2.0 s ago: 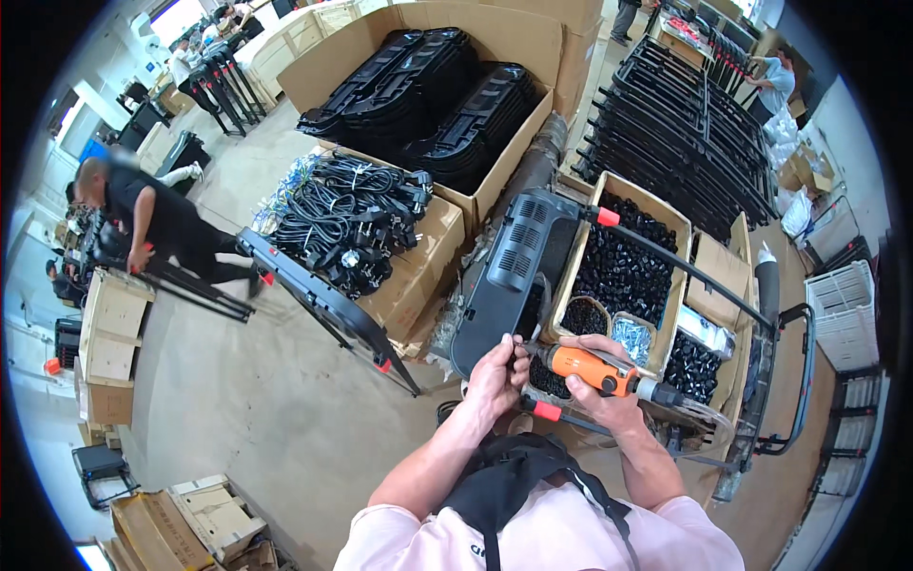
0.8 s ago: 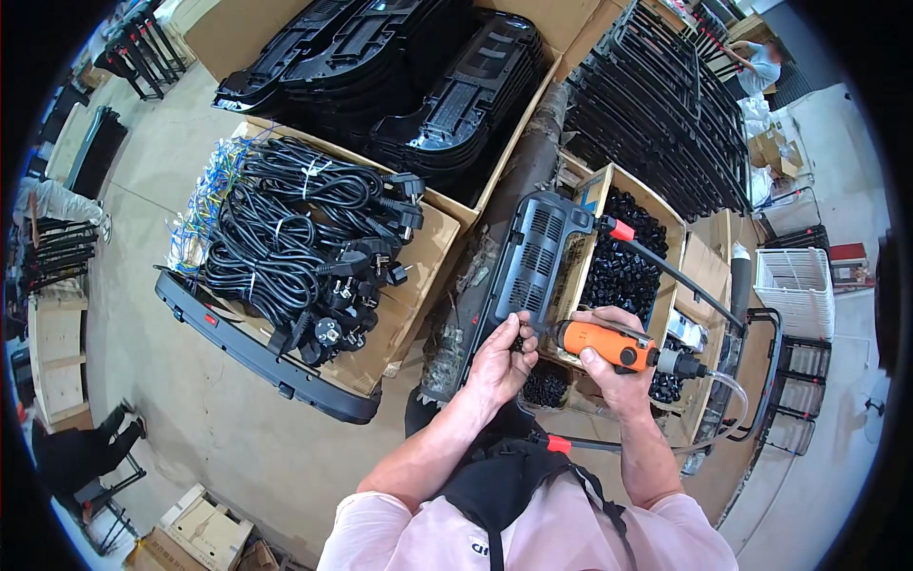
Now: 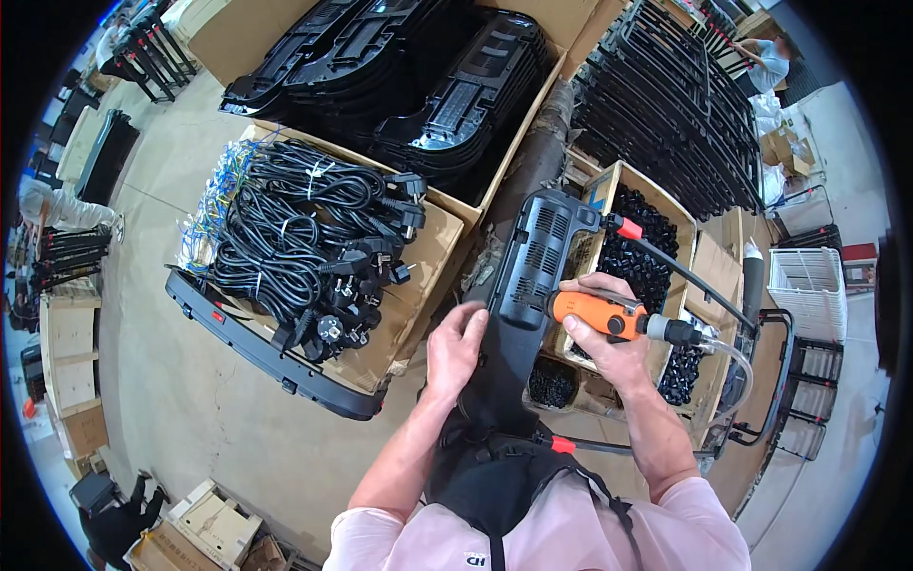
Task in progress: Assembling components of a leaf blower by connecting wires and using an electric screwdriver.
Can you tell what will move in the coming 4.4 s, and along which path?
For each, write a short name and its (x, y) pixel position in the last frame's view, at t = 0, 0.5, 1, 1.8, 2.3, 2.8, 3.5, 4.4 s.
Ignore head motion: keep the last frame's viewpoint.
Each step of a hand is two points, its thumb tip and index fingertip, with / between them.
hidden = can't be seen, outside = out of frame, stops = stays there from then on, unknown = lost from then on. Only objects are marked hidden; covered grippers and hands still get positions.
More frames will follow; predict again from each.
orange pneumatic screwdriver: (608, 317) (604, 314) (580, 314) (551, 300) (546, 300) (640, 421) (613, 487) (575, 463)
handful of small black screws: hidden hidden hidden hidden hidden hidden (528, 463) (506, 453)
left hand: (486, 316)/(482, 307) (499, 321)/(489, 297) (497, 324)/(489, 303) (480, 335)/(494, 337) (517, 379)/(531, 380) (533, 405)/(540, 399) (523, 441)/(536, 442) (501, 432)/(515, 432)
right hand: (568, 324)/(585, 283) (564, 319)/(579, 280) (542, 321)/(552, 282) (516, 315)/(518, 286) (520, 316)/(525, 280) (608, 430)/(624, 390) (585, 494)/(595, 472) (546, 469)/(549, 451)

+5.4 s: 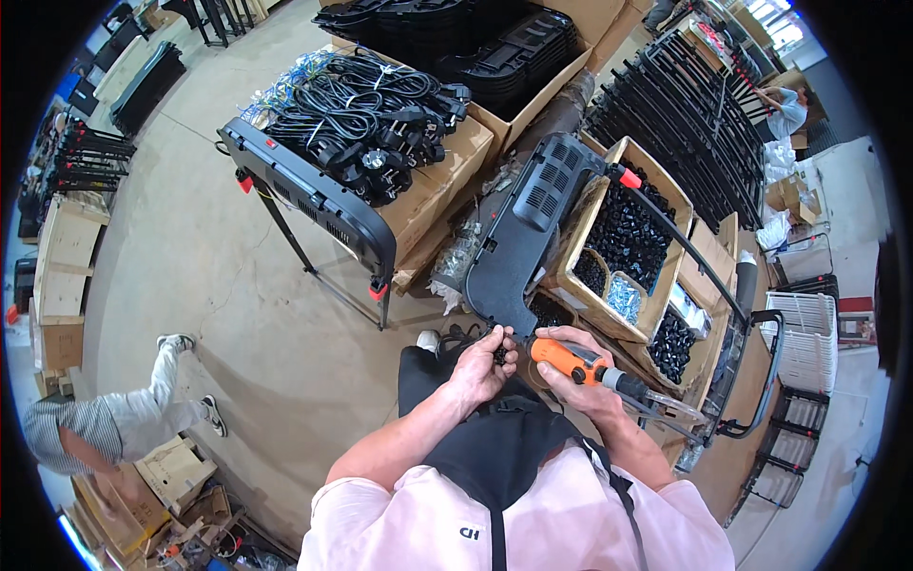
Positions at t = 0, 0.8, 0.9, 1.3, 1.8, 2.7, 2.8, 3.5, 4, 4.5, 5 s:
orange pneumatic screwdriver: (576, 364) (532, 342) (530, 341) (532, 338) (567, 323) (541, 277) (533, 270) (519, 262) (507, 259) (513, 261) (577, 260)
handful of small black screws: (501, 354) hidden hidden hidden (485, 324) (497, 318) (494, 322) hidden hidden hidden (489, 283)
left hand: (496, 325)/(509, 333) (499, 335)/(513, 343) (499, 335)/(514, 343) (497, 338)/(510, 347) (482, 295)/(495, 303) (488, 292)/(511, 297) (492, 295)/(513, 302) (480, 297)/(487, 301) (477, 298)/(486, 300) (470, 285)/(480, 297) (482, 254)/(494, 260)
right hand: (544, 369)/(552, 333) (507, 347)/(510, 321) (507, 347)/(510, 321) (507, 344)/(508, 315) (532, 330)/(541, 293) (508, 281)/(519, 246) (504, 277)/(513, 243) (490, 274)/(492, 245) (483, 272)/(481, 246) (486, 272)/(485, 245) (548, 265)/(549, 227)

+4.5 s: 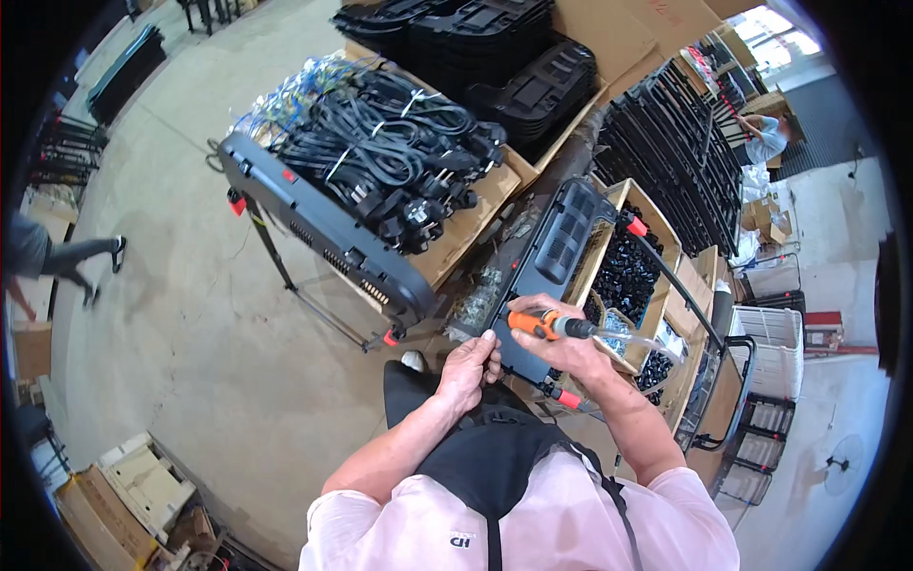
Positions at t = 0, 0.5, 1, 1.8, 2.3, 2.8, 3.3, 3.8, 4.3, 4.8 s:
orange pneumatic screwdriver: (544, 324) (605, 328) (676, 318) (663, 217) (646, 209) (652, 206) (665, 204) (642, 181) (630, 178) (628, 175)
handful of small black screws: hidden (506, 333) (589, 310) (592, 274) (595, 256) (591, 246) (590, 227) (601, 246) (593, 272) (585, 266)
left hand: (488, 336)/(496, 346) (501, 305)/(511, 311) (591, 284)/(594, 288) (594, 257)/(596, 258) (594, 234)/(599, 241) (588, 223)/(596, 228) (583, 204)/(591, 207) (598, 226)/(606, 230) (596, 248)/(601, 252) (582, 243)/(588, 249)
right hand: (517, 334)/(517, 306) (582, 334)/(583, 297) (662, 318)/(664, 292) (649, 217)/(654, 199) (635, 213)/(636, 200) (638, 209)/(639, 191) (650, 206)/(649, 186) (628, 185)/(628, 167) (617, 187)/(616, 175) (616, 184)/(616, 168)

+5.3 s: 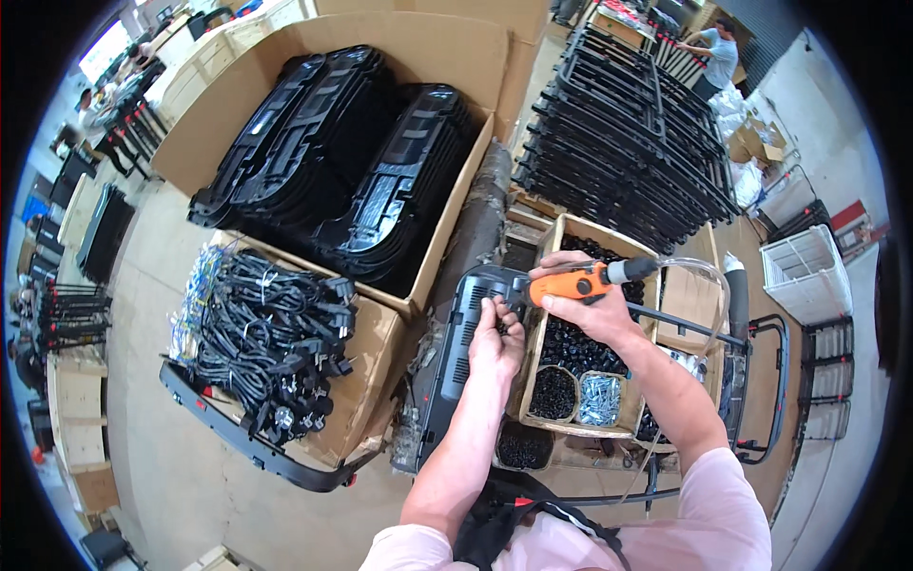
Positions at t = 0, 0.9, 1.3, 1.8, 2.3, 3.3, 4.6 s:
orange pneumatic screwdriver: (576, 283) (500, 268) (480, 268) (481, 266) (471, 258) (696, 388) (631, 352)
handful of small black screws: (502, 325) (510, 350) (517, 406) (494, 432) (481, 443) hidden hidden
left hand: (484, 298)/(497, 299) (491, 326)/(510, 321) (505, 384)/(524, 383) (486, 408)/(505, 409) (469, 421)/(486, 421) (556, 399)/(550, 394) (559, 408)/(555, 400)
right hand: (548, 302)/(547, 263) (479, 291)/(479, 254) (464, 291)/(462, 271) (465, 290)/(467, 273) (453, 285)/(459, 259) (678, 390)/(684, 367) (587, 395)/(587, 389)

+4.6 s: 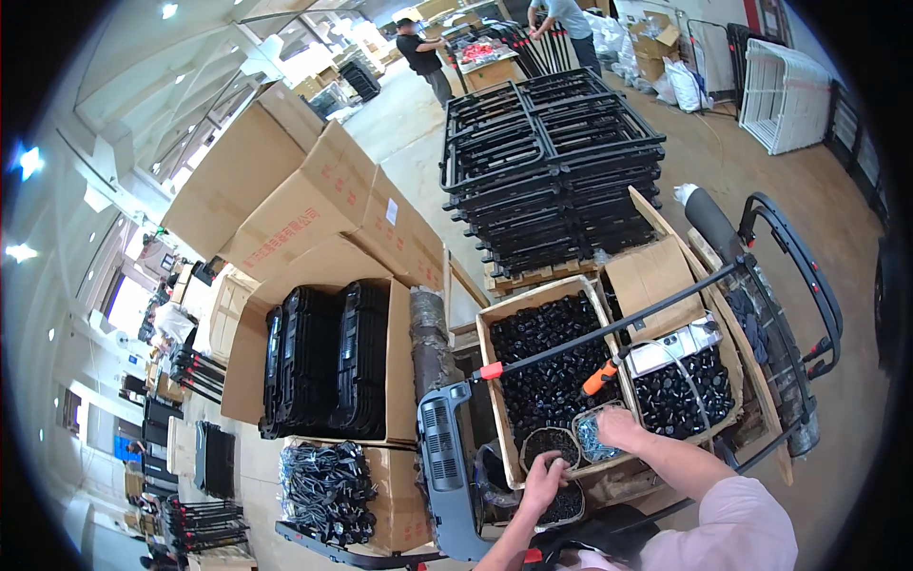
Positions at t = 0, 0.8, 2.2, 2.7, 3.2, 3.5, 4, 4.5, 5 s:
left hand: (559, 460)/(558, 454) (550, 486)/(553, 480) (532, 501)/(536, 492) (504, 503)/(517, 500) (477, 514)/(490, 512) (473, 536)/(484, 533) (473, 542)/(478, 534) (454, 520)/(467, 515) (462, 500)/(478, 501)
right hand: (601, 431)/(604, 424) (614, 437)/(616, 433) (532, 485)/(535, 478) (525, 483)/(516, 478) (485, 524)/(473, 513) (458, 522)/(449, 513) (447, 518)/(440, 512) (457, 511)/(454, 506) (462, 510)/(458, 502)

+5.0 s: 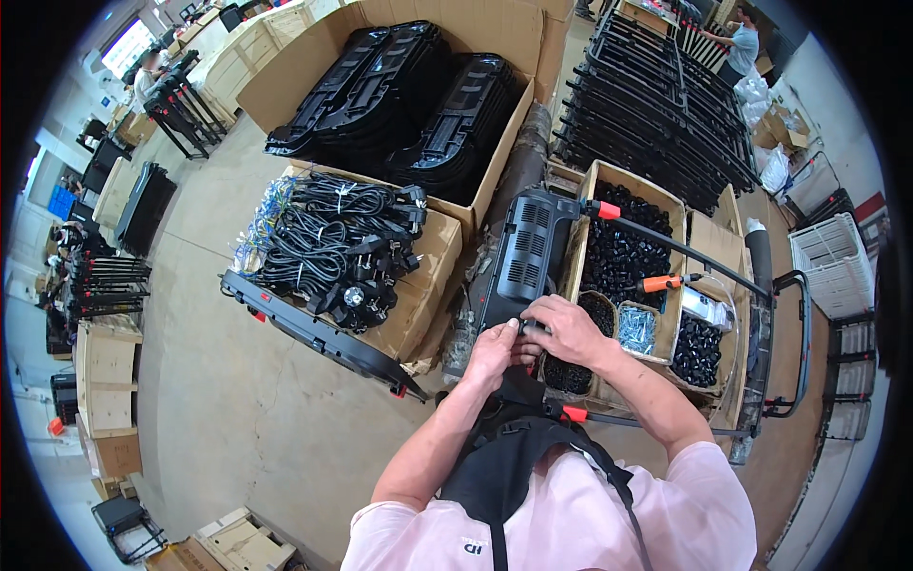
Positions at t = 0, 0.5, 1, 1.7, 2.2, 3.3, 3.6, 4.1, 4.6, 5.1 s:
orange pneumatic screwdriver: (662, 283) (662, 283) (662, 283) (662, 283) (662, 283) (662, 283) (662, 283) (655, 278) (655, 281) (676, 299)
left hand: (517, 321)/(530, 330) (523, 324)/(540, 331) (531, 339)/(545, 344) (569, 338)/(575, 342) (587, 294)/(595, 306) (579, 289)/(590, 292) (600, 299)/(605, 302) (587, 331)/(592, 333) (568, 329)/(578, 329) (537, 290)/(551, 290)
right hand: (533, 330)/(531, 319) (523, 237)/(520, 224) (508, 234)/(501, 223) (595, 332)/(594, 319) (588, 317)/(587, 314) (606, 299)/(605, 290) (643, 299)/(640, 300) (626, 275)/(644, 268) (626, 284)/(633, 269) (632, 297)/(638, 266)

